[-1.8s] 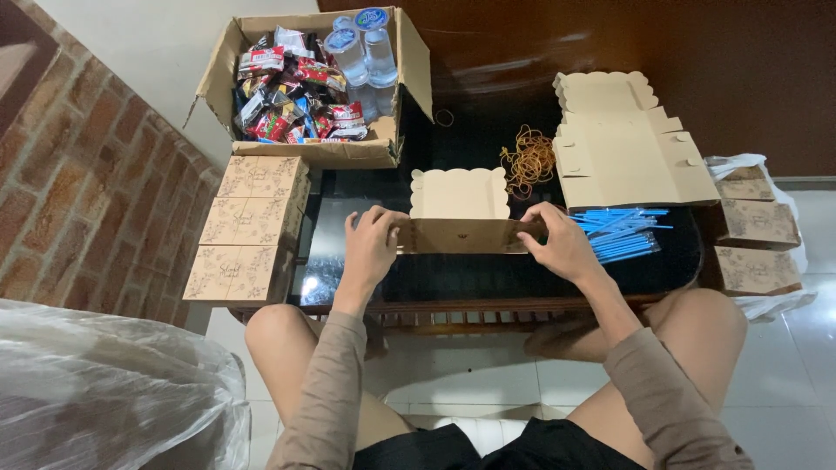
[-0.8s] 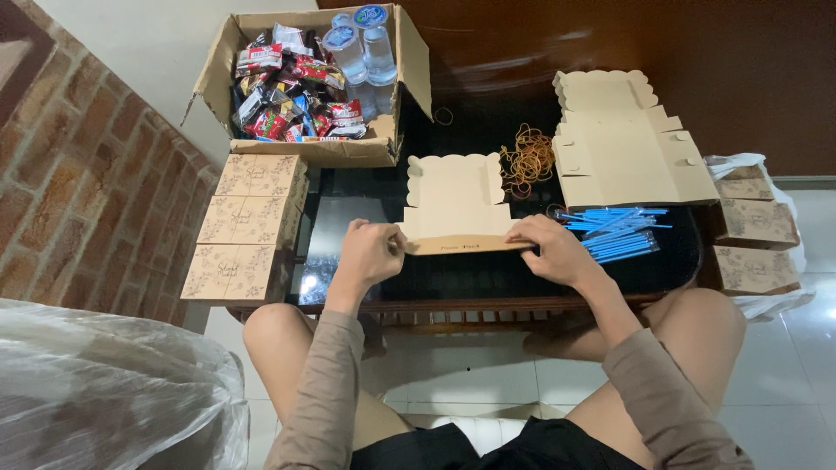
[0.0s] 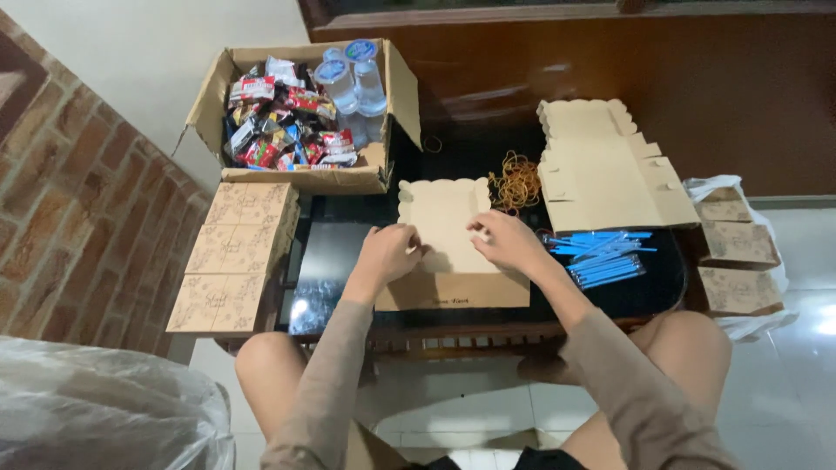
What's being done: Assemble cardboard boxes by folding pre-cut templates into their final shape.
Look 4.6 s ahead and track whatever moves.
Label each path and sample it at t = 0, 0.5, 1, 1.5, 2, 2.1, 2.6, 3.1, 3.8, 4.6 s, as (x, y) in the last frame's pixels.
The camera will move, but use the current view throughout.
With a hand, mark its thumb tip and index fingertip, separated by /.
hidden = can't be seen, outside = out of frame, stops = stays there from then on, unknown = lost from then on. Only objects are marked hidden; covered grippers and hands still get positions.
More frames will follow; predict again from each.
left hand: (422, 251)/(417, 249) (418, 205)/(432, 175) (425, 207)/(437, 197) (424, 221)/(431, 194) (408, 213)/(420, 199) (403, 212)/(410, 194) (408, 202)/(422, 177) (408, 209)/(428, 164) (421, 252)/(435, 206) (418, 261)/(434, 239)
right hand: (472, 241)/(469, 232) (455, 227)/(443, 185) (465, 222)/(450, 197) (455, 215)/(472, 187) (448, 223)/(471, 192) (450, 226)/(471, 192) (450, 229)/(456, 176) (457, 223)/(460, 172) (459, 226)/(459, 208) (456, 256)/(456, 237)

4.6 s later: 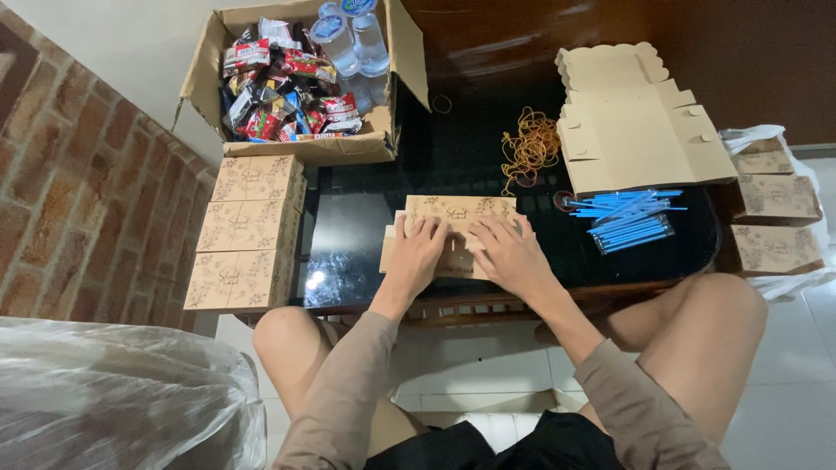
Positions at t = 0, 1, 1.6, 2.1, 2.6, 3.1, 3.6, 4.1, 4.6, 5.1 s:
brown cardboard box template: (456, 238) (458, 240) (459, 239) (457, 242) (461, 242) (455, 235) (456, 225) (457, 222) (460, 232) (454, 221)
left hand: (431, 256)/(447, 233) (459, 260)/(451, 251) (468, 242)/(466, 206) (456, 271)/(422, 209) (441, 230)/(417, 193) (406, 209)/(376, 176) (410, 212)/(411, 196) (419, 228)/(414, 200) (435, 299)/(457, 261) (451, 296)/(464, 246)
right hand: (471, 251)/(470, 230) (483, 234)/(496, 204) (475, 243)/(480, 208) (468, 264)/(482, 213) (491, 240)/(506, 198) (490, 235)/(504, 205) (485, 242)/(491, 205) (482, 237)/(491, 220) (479, 285)/(494, 225) (466, 244)/(492, 207)

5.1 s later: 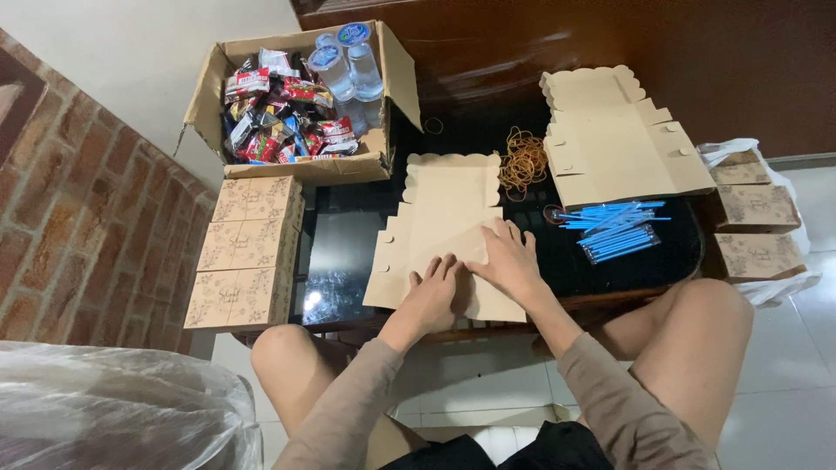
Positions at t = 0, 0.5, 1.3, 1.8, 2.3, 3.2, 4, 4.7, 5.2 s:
brown cardboard box template: (448, 242) (442, 233) (443, 227) stops
left hand: (448, 316)/(459, 266) (473, 291)/(455, 254) (471, 285)/(452, 250) (469, 280)/(447, 249) (485, 284)/(451, 249) (466, 282)/(452, 249) (440, 288)/(451, 253) (438, 279)/(449, 259) (490, 297)/(455, 265)
right hand: (461, 264)/(485, 228) (492, 249)/(494, 227) (527, 240)/(528, 250) (513, 246)/(530, 239) (505, 250)/(513, 242) (495, 269)/(481, 260) (486, 284)/(483, 272) (490, 282)/(491, 270) (484, 262)/(497, 260)

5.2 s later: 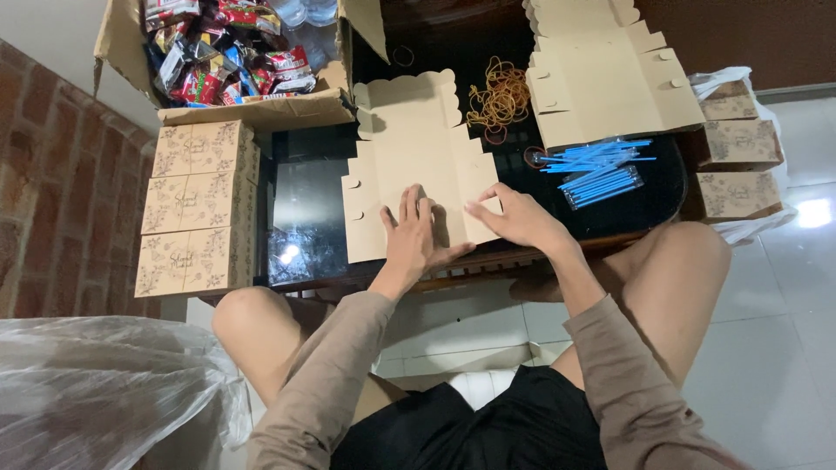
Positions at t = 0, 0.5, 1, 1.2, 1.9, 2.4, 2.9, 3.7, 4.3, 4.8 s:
left hand: (472, 247)/(434, 214) (465, 237)/(437, 213) (466, 235)/(435, 213) (467, 235)/(435, 215) (451, 229)/(451, 216) (450, 235)/(444, 197) (452, 237)/(452, 218) (451, 239)/(457, 216) (441, 240)/(456, 217) (440, 236)/(445, 213)
right hand: (465, 210)/(479, 206) (481, 222)/(486, 204) (479, 219)/(480, 203) (473, 223)/(474, 204) (458, 208)/(461, 208) (471, 216)/(465, 213) (483, 246)/(471, 236) (489, 256)/(474, 236) (492, 257)/(468, 238) (490, 264)/(470, 246)

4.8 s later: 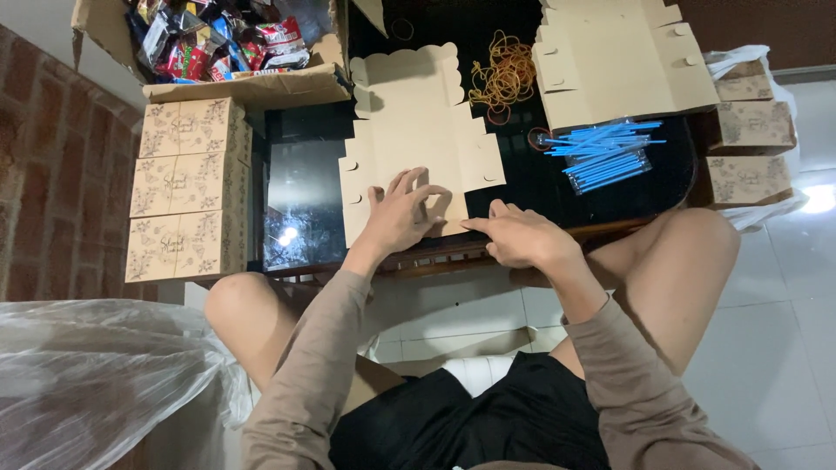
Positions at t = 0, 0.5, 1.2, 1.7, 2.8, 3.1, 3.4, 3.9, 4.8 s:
right hand: (493, 247)/(472, 229) (485, 251)/(468, 227) (484, 243)/(469, 211) (499, 202)/(511, 159) (488, 200)/(461, 166) (486, 195)/(457, 150) (476, 185)/(457, 145) (461, 179)/(455, 153) (491, 228)/(460, 200)

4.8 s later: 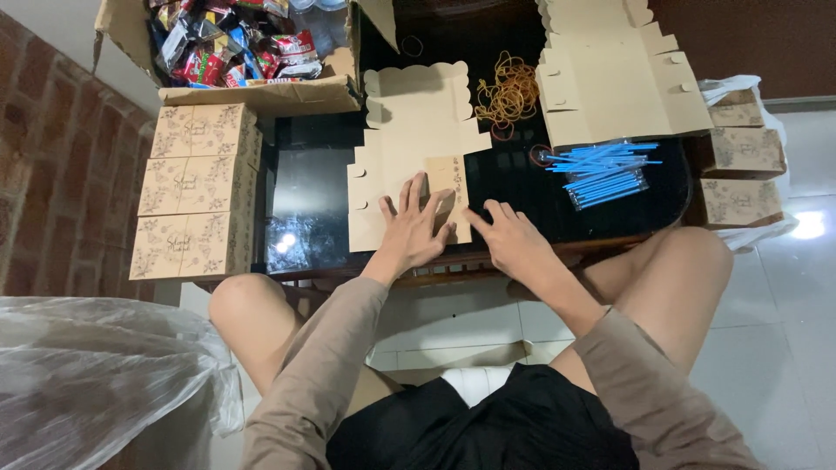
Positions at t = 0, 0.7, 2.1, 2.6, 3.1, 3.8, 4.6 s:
left hand: (453, 225)/(450, 197) (453, 223)/(452, 207) (451, 230)/(474, 187) (455, 222)/(454, 204) stops
right hand: (494, 239)/(465, 211) (487, 252)/(465, 211) (489, 251)/(470, 224) (489, 249)/(473, 208) (486, 249)/(472, 208) (495, 249)/(469, 213) (500, 264)/(471, 234)

